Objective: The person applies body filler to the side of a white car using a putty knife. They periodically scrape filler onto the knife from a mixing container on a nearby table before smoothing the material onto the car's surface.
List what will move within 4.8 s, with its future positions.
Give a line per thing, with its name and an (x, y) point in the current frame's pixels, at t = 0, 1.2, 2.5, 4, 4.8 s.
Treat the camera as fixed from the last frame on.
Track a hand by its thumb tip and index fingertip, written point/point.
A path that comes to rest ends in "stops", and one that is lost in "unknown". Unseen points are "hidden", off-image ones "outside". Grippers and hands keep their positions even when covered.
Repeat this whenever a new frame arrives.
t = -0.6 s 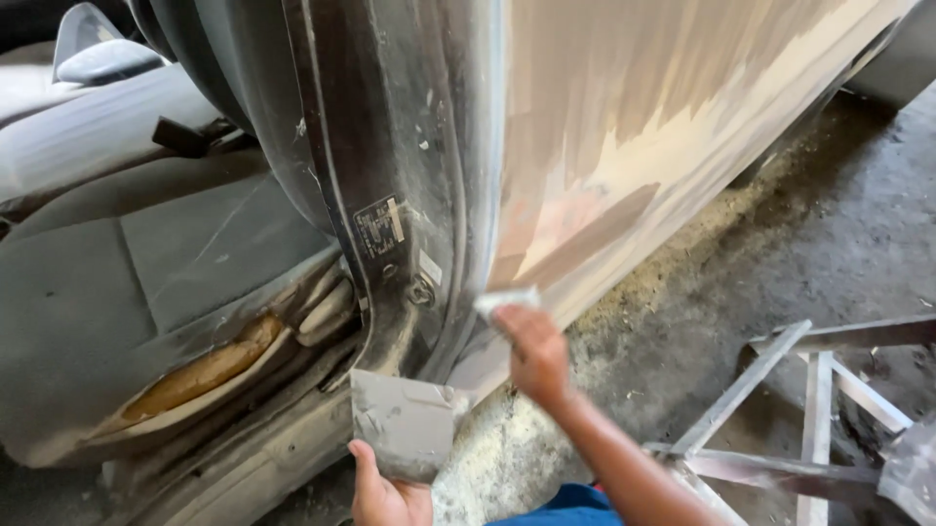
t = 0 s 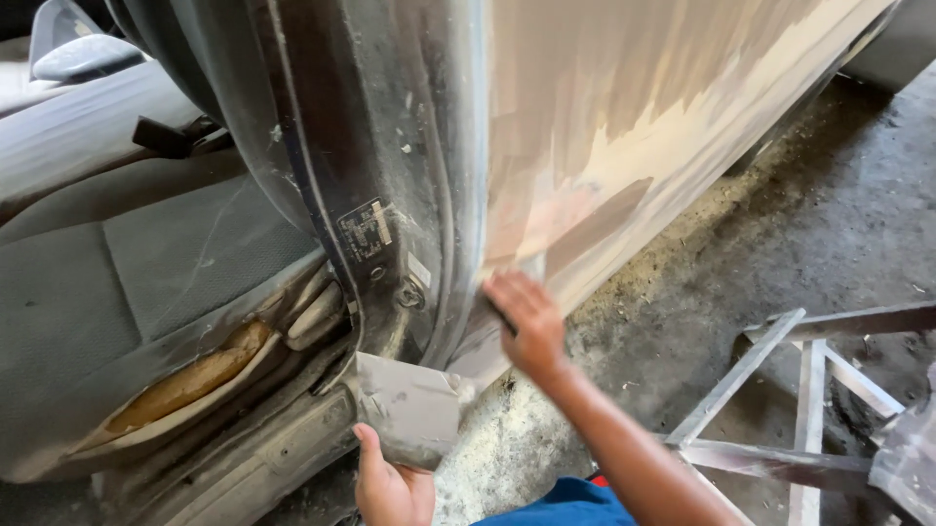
small metal putty knife: (515, 288) (479, 362) (567, 178) (573, 156) (548, 163)
wide metal scraper with grey filler: (411, 409) (434, 371) (438, 378) (432, 383) (425, 389)
left hand: (354, 430)/(382, 397) (397, 394)/(422, 366) (386, 403)/(412, 374) (375, 403)/(396, 377) (367, 408)/(393, 383)
right hand: (500, 302)/(485, 285) (500, 381)/(480, 351) (594, 194)/(574, 176) (583, 181)/(558, 155) (551, 190)/(526, 166)

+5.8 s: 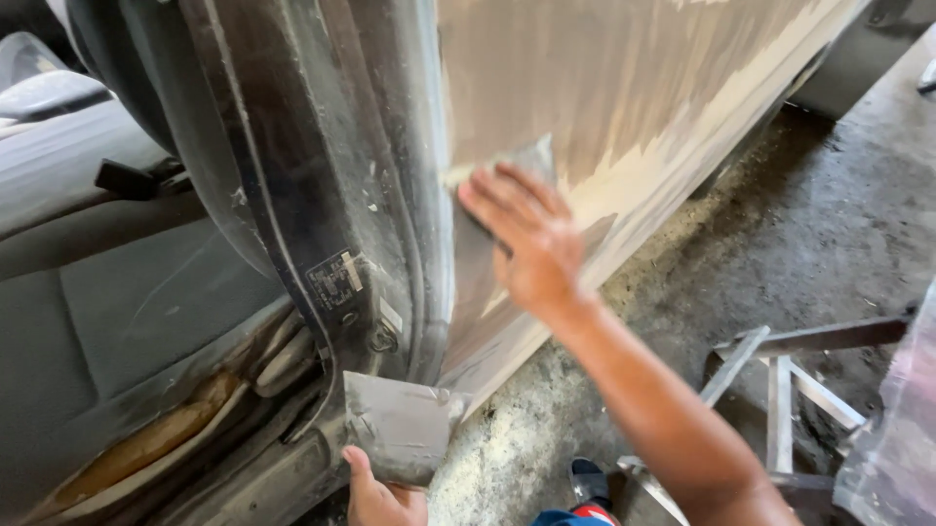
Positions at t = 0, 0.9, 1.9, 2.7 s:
small metal putty knife: (500, 183) (506, 250) (475, 327) (507, 389)
wide metal scraper with grey filler: (401, 425) (402, 416) (407, 407) (449, 392)
left hand: (344, 450)/(372, 421) (346, 442)/(373, 408) (345, 434)/(375, 407) (444, 414)/(440, 376)
right hand: (487, 211)/(457, 192) (491, 273)/(473, 256) (500, 346)/(481, 324) (508, 372)/(498, 353)

